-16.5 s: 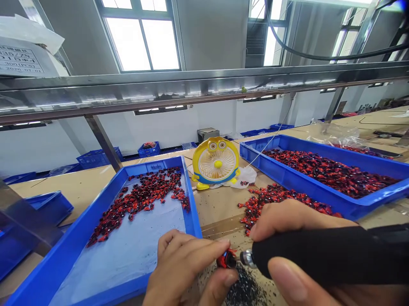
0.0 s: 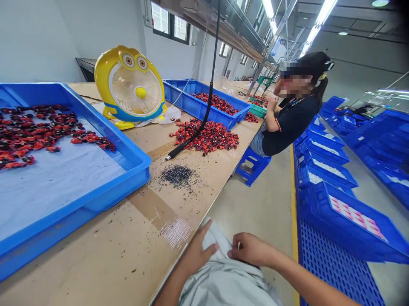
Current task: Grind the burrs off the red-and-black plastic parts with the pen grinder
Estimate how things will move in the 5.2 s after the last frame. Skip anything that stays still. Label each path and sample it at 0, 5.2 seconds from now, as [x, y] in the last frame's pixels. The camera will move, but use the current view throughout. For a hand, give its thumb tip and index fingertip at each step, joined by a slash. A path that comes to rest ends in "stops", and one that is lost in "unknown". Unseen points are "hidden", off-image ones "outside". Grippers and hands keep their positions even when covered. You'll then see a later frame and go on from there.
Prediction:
right hand: [229, 252]/[233, 252] [217, 250]/[218, 243]

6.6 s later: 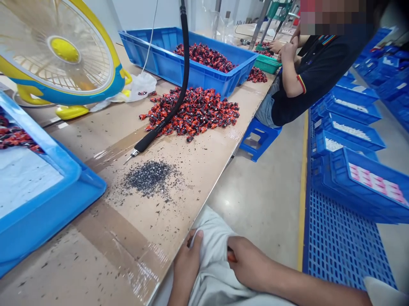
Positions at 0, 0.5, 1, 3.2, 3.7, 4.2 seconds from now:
orange snack packet: [231, 255] [230, 252] [234, 250] hidden hidden outside
small black oblong object: hidden hidden hidden [164, 276] [171, 302] outside
right hand: [215, 258]/[220, 257] [211, 262]/[209, 252] [223, 259]/[232, 263] outside/[165, 297] unknown

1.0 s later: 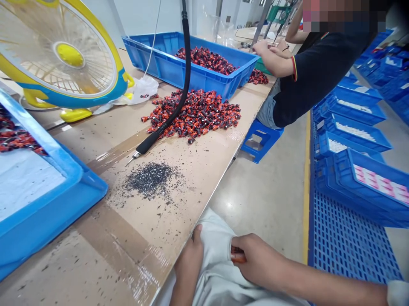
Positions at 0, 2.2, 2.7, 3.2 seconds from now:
orange snack packet: [238, 254] hidden hidden outside
small black oblong object: hidden [166, 281] outside outside
right hand: [226, 263]/[235, 268] outside/[167, 303] unknown

